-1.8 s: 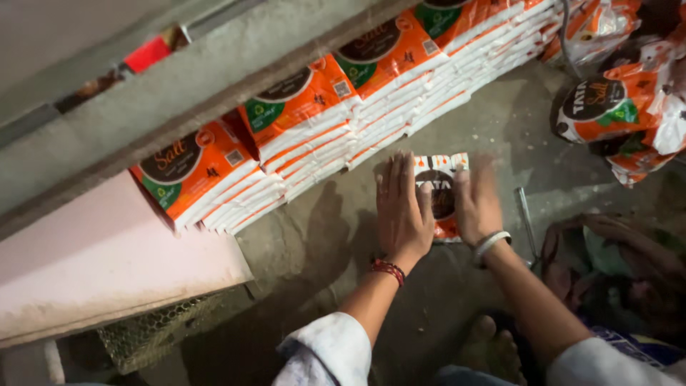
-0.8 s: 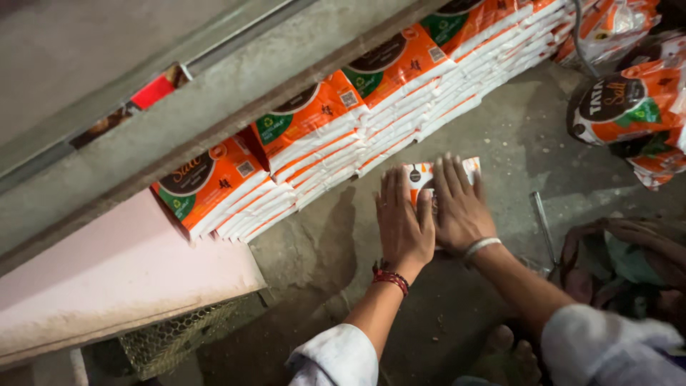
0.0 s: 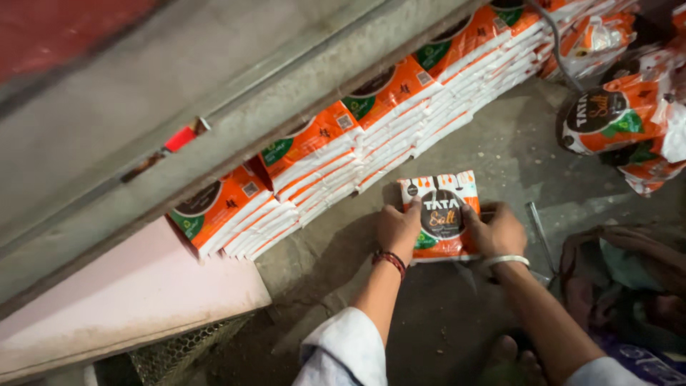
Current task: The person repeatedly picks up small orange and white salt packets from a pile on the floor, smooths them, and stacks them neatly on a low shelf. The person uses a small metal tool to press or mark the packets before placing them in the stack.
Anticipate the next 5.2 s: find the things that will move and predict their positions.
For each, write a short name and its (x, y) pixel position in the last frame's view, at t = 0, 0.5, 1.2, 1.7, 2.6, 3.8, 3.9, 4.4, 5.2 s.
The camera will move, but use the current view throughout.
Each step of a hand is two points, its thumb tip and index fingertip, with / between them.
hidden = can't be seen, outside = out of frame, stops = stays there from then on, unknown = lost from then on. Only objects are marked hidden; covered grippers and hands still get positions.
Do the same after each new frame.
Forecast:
orange and white salt packet: (439, 217) (448, 212) (389, 93) (386, 113) (390, 88) stops
orange and white salt packet: (616, 116) (616, 116) (616, 116) (616, 116) (631, 132) (469, 193) (469, 193) (454, 211) (453, 210)
left hand: (418, 199)/(405, 213) (434, 195)/(407, 193) (324, 93)/(316, 88) (378, 97)/(353, 82) (509, 201)/(507, 160) (459, 191)/(434, 186) (465, 184)/(440, 188) (434, 178)/(413, 171) (428, 178)/(418, 146)
right hand: (465, 208)/(486, 210) (471, 205)/(471, 209) (418, 62)/(409, 49) (379, 74)/(376, 59) (583, 119)/(670, 97) (488, 175)/(514, 178) (476, 179)/(493, 190) (481, 196)/(519, 181) (436, 196)/(450, 156)

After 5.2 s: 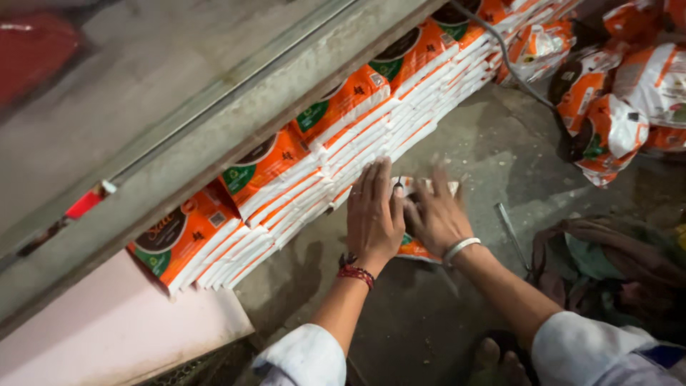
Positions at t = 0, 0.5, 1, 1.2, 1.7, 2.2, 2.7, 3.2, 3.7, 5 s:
orange and white salt packet: (423, 220) (423, 214) (423, 220) (432, 211) (460, 72) (445, 63) (431, 54) (417, 46) stops
orange and white salt packet: (611, 137) (611, 137) (611, 137) (611, 137) (611, 137) (611, 137) (611, 137) (617, 125) (602, 137) (439, 196)
thin metal tool: (511, 234) (511, 234) (511, 234) (511, 234) (511, 234) (511, 234) (511, 234) (511, 234) (511, 234) (477, 181)
left hand: (397, 190)/(384, 160) (400, 202)/(378, 183) (414, 192)/(405, 198) (423, 190)/(407, 184) (407, 44)/(396, 35) (358, 85)/(337, 82) (368, 88)/(345, 80) (491, 130)/(475, 92) (465, 174)/(455, 169) (436, 199)/(429, 166)
right hand: (408, 206)/(417, 166) (401, 229)/(398, 195) (447, 204)/(444, 212) (461, 203)/(455, 208) (486, 27)/(476, 25) outside (386, 18)/(389, 10) (573, 115)/(685, 86) (598, 132)/(632, 142) (494, 169)/(488, 179)

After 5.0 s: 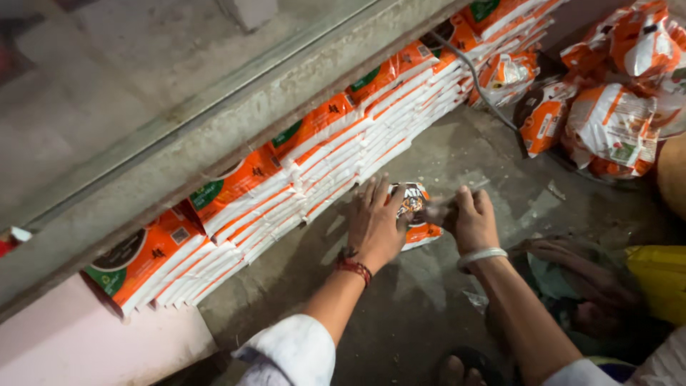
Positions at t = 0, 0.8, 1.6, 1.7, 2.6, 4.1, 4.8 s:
orange and white salt packet: (411, 214) (401, 217) (405, 213) (405, 213) (404, 212) (398, 222) (404, 222)
thin metal tool: (448, 199) (438, 197) (439, 212) (440, 211) (456, 188) (436, 203) (460, 214)
left hand: (408, 217)/(402, 183) (403, 223)/(400, 187) (404, 221)/(408, 196) (403, 227)/(407, 201) (402, 203)/(391, 207) (391, 230)/(403, 209) (402, 240)/(406, 228)
right hand: (464, 188)/(459, 197) (429, 199)/(440, 194) (445, 201)/(454, 205) (445, 202)/(453, 204) (455, 191)/(450, 200) (423, 200)/(427, 208) (446, 219)/(463, 229)

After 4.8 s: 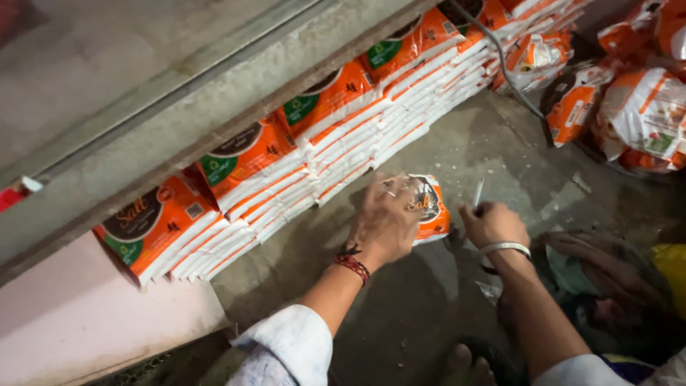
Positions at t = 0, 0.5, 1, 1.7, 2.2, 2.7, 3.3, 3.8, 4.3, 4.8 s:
orange and white salt packet: (418, 209) (411, 213) (418, 228) (424, 216) (421, 220) (404, 217) (410, 219) (403, 215) stops
thin metal tool: (478, 202) (494, 224) stops
left hand: (415, 227)/(420, 215) (416, 178)/(410, 182) (419, 214)/(419, 206) (433, 204)/(424, 157) (422, 203)/(414, 165) (385, 205)/(372, 177) (417, 217)/(402, 176) (382, 200)/(360, 172) (412, 225)/(398, 187) (389, 207)/(366, 200)
right hand: (462, 208)/(479, 219) (423, 193)/(430, 194) (428, 189)/(429, 195) (430, 159)/(431, 146) (491, 146)/(468, 159) (419, 163)/(447, 139) (395, 204)/(395, 169) (387, 234)/(396, 185) (411, 223)/(411, 183) (402, 218)/(428, 182)

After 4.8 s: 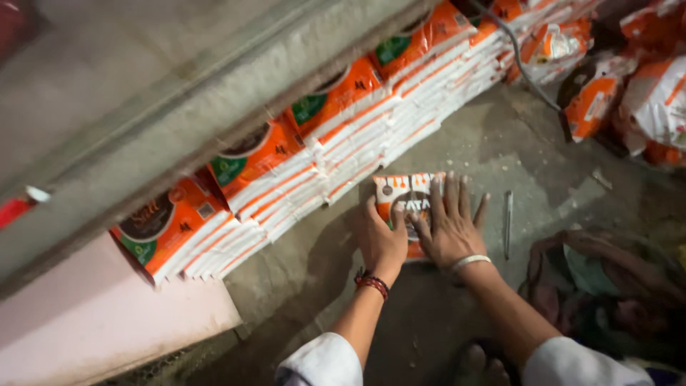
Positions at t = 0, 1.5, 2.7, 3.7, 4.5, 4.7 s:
orange and white salt packet: (413, 214) (147, 251) (136, 256) (186, 193) stops
orange and white salt packet: (594, 96) hidden hidden (608, 97) (556, 105) (452, 195)
left hand: (400, 205)/(377, 198) (170, 152)/(156, 148) (189, 162)/(175, 162) (509, 179)/(507, 139) (450, 160)/(441, 145) (428, 189)/(418, 165)
right hand: (413, 216)/(439, 179) (227, 158)/(226, 146) (221, 210)/(214, 172) (579, 120)/(594, 103) (543, 134)/(581, 96) (474, 229)/(436, 200)

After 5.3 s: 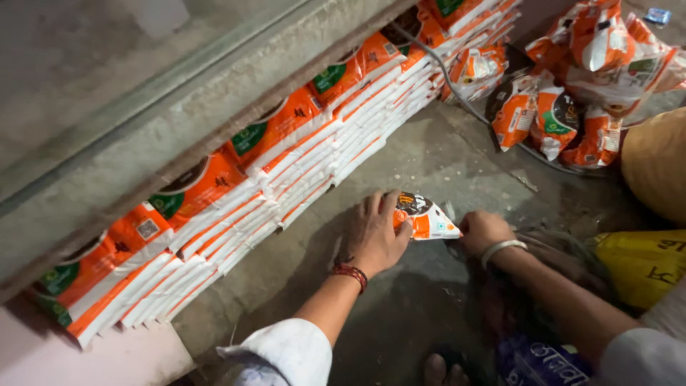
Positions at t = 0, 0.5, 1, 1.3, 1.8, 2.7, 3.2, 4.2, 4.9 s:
orange and white salt packet: (418, 218) (408, 216) (405, 215) (407, 215) (406, 214) (414, 237) (414, 239) (397, 215) (400, 221)
thin metal tool: (452, 218) (434, 180) (438, 183) (433, 186) (438, 178) (430, 185) (426, 188) (449, 179) (431, 187)
left hand: (408, 222)/(395, 188) (408, 224)/(396, 187) (408, 223)/(395, 189) (409, 223)/(395, 187) (408, 223)/(395, 188) (421, 270)/(403, 211) (417, 272)/(404, 214) (354, 190)/(349, 165) (391, 223)/(365, 190)
right hand: (454, 230)/(464, 228) (429, 185)/(436, 175) (433, 190)/(443, 180) (426, 195)/(434, 182) (432, 187)/(438, 174) (422, 191)/(439, 182) (420, 203)/(430, 186) (437, 195)/(459, 176) (434, 202)/(445, 201)

